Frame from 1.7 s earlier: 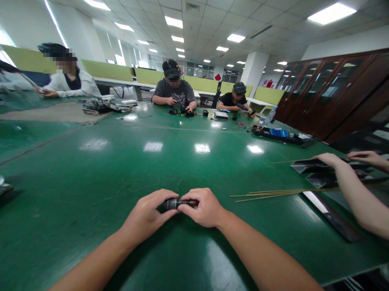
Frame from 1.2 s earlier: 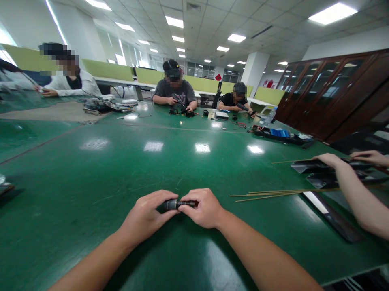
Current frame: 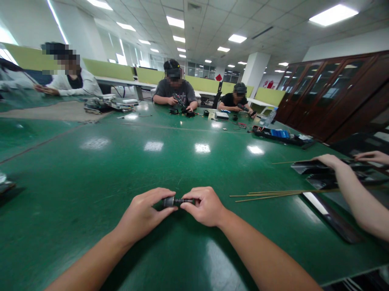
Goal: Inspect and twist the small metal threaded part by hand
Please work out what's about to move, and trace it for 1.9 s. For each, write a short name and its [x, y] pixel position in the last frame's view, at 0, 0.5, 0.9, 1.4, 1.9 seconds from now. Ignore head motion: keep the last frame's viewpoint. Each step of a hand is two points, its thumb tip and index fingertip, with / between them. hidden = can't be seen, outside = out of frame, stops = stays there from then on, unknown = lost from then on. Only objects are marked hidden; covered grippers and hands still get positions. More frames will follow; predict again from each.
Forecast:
left hand: [173, 208]/[174, 195] [172, 206]/[173, 193] [171, 205]/[172, 192] [170, 204]/[170, 191] [168, 202]/[169, 189]

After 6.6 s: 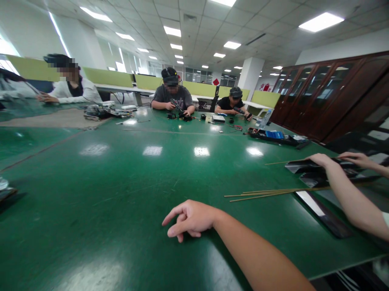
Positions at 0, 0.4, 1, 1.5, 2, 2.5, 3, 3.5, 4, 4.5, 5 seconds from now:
small metal threaded shaft part: hidden [105, 184] [170, 202] [171, 203] [171, 206] [171, 206] [171, 206] stops
right hand: [171, 237]/[163, 227] [173, 214]/[169, 203] [181, 207]/[175, 186] [176, 209]/[174, 200] [174, 209]/[173, 208] [173, 209]/[172, 209] [174, 208]/[172, 207] stops

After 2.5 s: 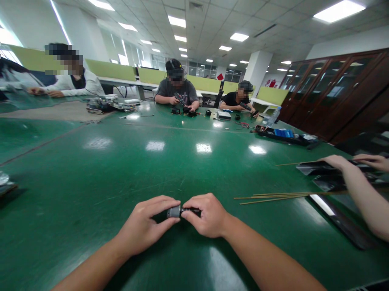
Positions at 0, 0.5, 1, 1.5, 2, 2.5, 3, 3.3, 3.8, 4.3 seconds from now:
small metal threaded shaft part: [181, 211] [180, 211] [180, 210] [180, 210] [180, 210] [179, 208] [177, 207] [176, 206] [175, 204] [174, 203]
left hand: [175, 219]/[180, 205] [174, 218]/[179, 205] [173, 218]/[179, 205] [173, 216]/[179, 204] [172, 217]/[178, 204] [171, 216]/[177, 202] [170, 214]/[176, 200] [170, 214]/[175, 199] [169, 212]/[174, 198] [168, 211]/[172, 197]
right hand: [184, 215]/[181, 214] [184, 214]/[182, 212] [183, 215]/[182, 213] [184, 214]/[183, 213] [184, 214]/[183, 211] [184, 213]/[183, 210] [185, 211]/[184, 209] [185, 210]/[184, 208] [187, 209]/[187, 206] [189, 207]/[188, 204]

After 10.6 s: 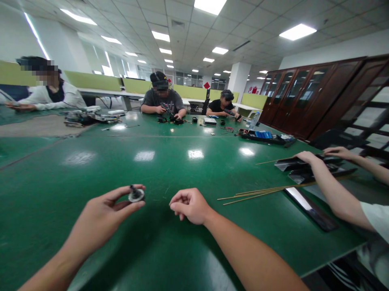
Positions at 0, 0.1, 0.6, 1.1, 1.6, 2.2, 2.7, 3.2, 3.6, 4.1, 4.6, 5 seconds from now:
small metal threaded shaft part: [136, 194] [158, 199] [157, 212] [160, 218] [160, 219] [161, 219] [160, 219] [158, 220] [157, 219] stops
left hand: [140, 201]/[141, 186] [159, 210]/[162, 191] [152, 222]/[154, 207] [155, 226]/[160, 212] [155, 226]/[162, 212] [156, 227]/[161, 213] [155, 227]/[160, 213] [153, 226]/[159, 212] [152, 226]/[157, 211] stops
right hand: [170, 207]/[170, 206] [181, 195]/[179, 195] [163, 220]/[165, 206] [164, 223]/[163, 215] [164, 222]/[163, 218] [166, 223]/[165, 219] [166, 224]/[166, 219] [166, 223]/[165, 219] [166, 222]/[164, 219] [163, 223]/[164, 218] [164, 222]/[166, 218] [165, 219]/[167, 216]

